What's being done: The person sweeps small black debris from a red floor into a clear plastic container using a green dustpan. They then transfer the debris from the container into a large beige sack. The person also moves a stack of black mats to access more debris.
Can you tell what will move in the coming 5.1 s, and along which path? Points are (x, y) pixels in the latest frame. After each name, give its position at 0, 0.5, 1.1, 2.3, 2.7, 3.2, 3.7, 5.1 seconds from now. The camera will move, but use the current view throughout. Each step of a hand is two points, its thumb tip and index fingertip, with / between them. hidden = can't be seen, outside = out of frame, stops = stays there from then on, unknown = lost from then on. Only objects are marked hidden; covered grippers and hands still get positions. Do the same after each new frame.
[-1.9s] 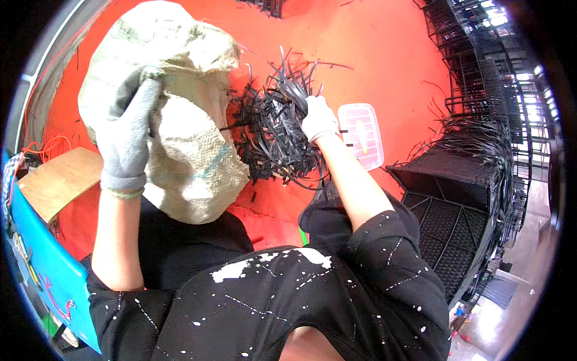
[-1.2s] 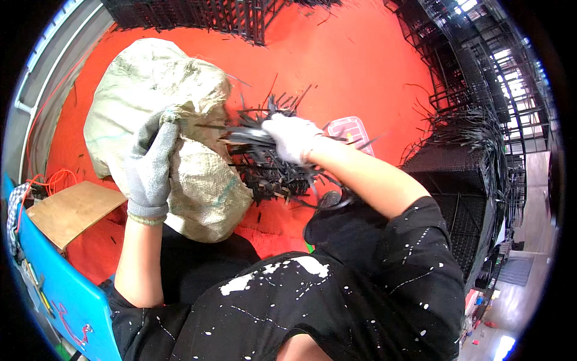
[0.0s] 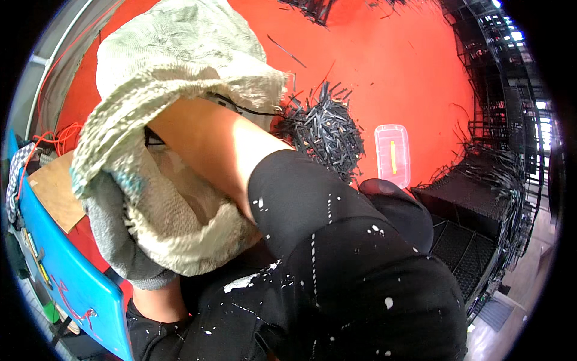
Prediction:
large beige woven sack: (180, 108) (185, 137) (189, 133) (174, 160) (180, 152) (191, 132) (189, 129) (204, 107)
bunch of long black plastic strips: (199, 116) (185, 119) (185, 119) (185, 119) (185, 119) (185, 119) (185, 119) hidden
left hand: (105, 199)/(101, 155) (109, 196)/(94, 145) (122, 152)/(113, 117) (122, 174)/(109, 146) (130, 166)/(117, 138) (137, 161)/(123, 129) (141, 160)/(125, 127) (282, 121)/(249, 79)
right hand: (173, 102)/(172, 89) (336, 128)/(336, 126) (337, 140)/(350, 142) (317, 111)/(327, 86) (298, 144)/(302, 126) (318, 158)/(318, 156) (337, 149)/(338, 143) (408, 159)/(409, 155)

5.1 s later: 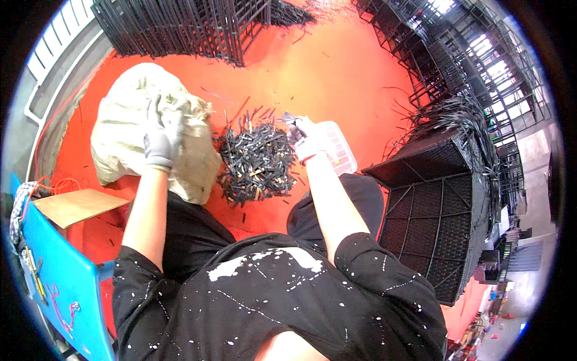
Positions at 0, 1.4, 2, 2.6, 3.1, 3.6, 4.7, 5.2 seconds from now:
large beige woven sack: (153, 131) (146, 142) (146, 142) (146, 142) (173, 129) (174, 123) (150, 169) (152, 166)
small dark metal piece: (290, 120) hidden (68, 287) hidden hidden hidden hidden hidden
left hand: (178, 110)/(159, 95) (208, 135)/(215, 135) (54, 215)/(64, 199) (203, 119)/(180, 98) (204, 132)/(192, 129) (177, 130)/(177, 124) (132, 141)/(134, 137) (144, 134)/(145, 125)
right hand: (299, 121)/(300, 118) (311, 140)/(308, 132) (307, 136)/(303, 135) (242, 165)/(241, 165) (211, 153)/(215, 143) (176, 164)/(174, 137) (269, 158)/(270, 157) (263, 160)/(265, 159)

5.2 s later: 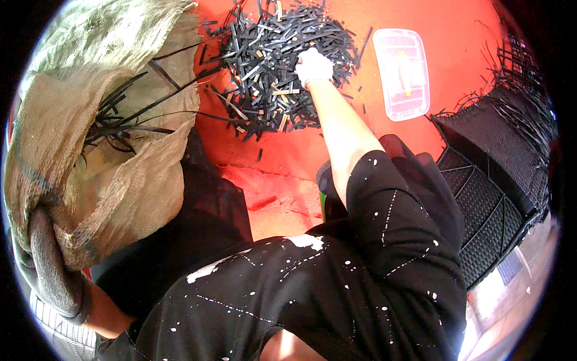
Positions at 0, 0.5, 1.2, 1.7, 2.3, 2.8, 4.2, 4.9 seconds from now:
large beige woven sack: (104, 135) (111, 136) (110, 133) (109, 134) (110, 137) (111, 104) (100, 108) (100, 108)
left hand: (38, 225)/(29, 197) (41, 231)/(39, 199) (47, 226)/(39, 196) (43, 226)/(40, 193) (50, 230)/(35, 195) (127, 223)/(131, 202) (62, 295)/(60, 277) unknown
right hand: (299, 65)/(303, 62) (327, 46)/(321, 47) (318, 73)/(322, 69) (316, 71)/(319, 67) (344, 56)/(341, 59) (356, 54)/(337, 47) (365, 129)/(343, 122) (257, 136)/(266, 108)

